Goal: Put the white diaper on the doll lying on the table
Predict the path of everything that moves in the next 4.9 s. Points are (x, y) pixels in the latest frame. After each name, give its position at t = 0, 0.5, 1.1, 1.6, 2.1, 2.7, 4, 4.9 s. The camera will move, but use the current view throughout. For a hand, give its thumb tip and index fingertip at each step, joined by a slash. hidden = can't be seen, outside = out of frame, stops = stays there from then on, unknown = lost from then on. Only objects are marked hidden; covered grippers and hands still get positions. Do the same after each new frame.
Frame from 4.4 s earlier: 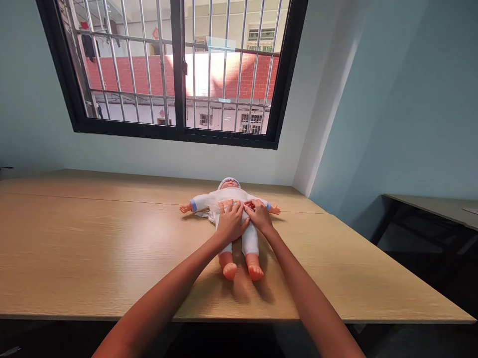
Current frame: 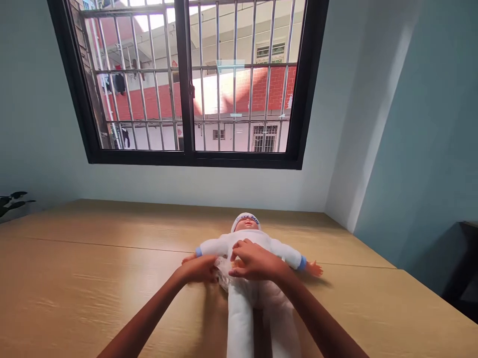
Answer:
white diaper with colorful waistband: (246, 279) (247, 278) (245, 278) (245, 279) (248, 277) (254, 278) stops
left hand: (212, 285)/(218, 279) (210, 296)/(209, 286) (209, 304)/(205, 286) (207, 277)/(195, 278) (239, 264)/(230, 270) (250, 257)/(242, 265) (252, 263)/(247, 258) (251, 266)/(248, 262)
right hand: (231, 273)/(231, 269) (231, 263)/(233, 265) (229, 258)/(229, 260) (230, 258)/(229, 261) (231, 256)/(231, 257) (240, 242)/(235, 242) (270, 274)/(281, 269) (272, 269)/(285, 263)

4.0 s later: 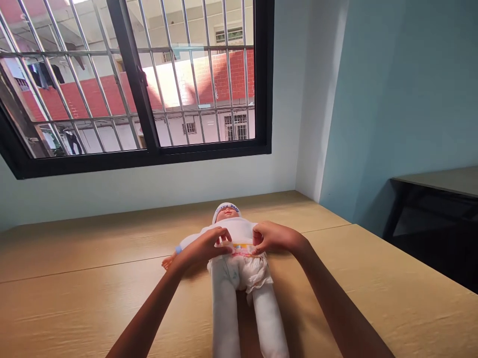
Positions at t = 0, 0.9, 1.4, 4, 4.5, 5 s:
white diaper with colorful waistband: (242, 265) (240, 265) (241, 267) (254, 278) stops
right hand: (251, 256)/(260, 249) (253, 251)/(264, 242) (253, 249)/(263, 245) (276, 289)/(282, 278) outside/(288, 353) (283, 268)/(283, 266)

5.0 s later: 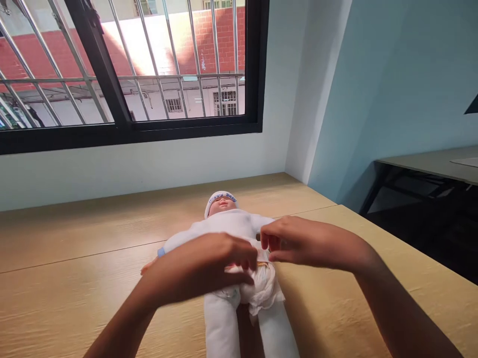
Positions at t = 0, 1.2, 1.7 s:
white diaper with colorful waistband: (250, 281) (242, 275) (240, 276)
left hand: (252, 283)/(251, 287) (246, 255)/(253, 258) (240, 246)/(249, 250)

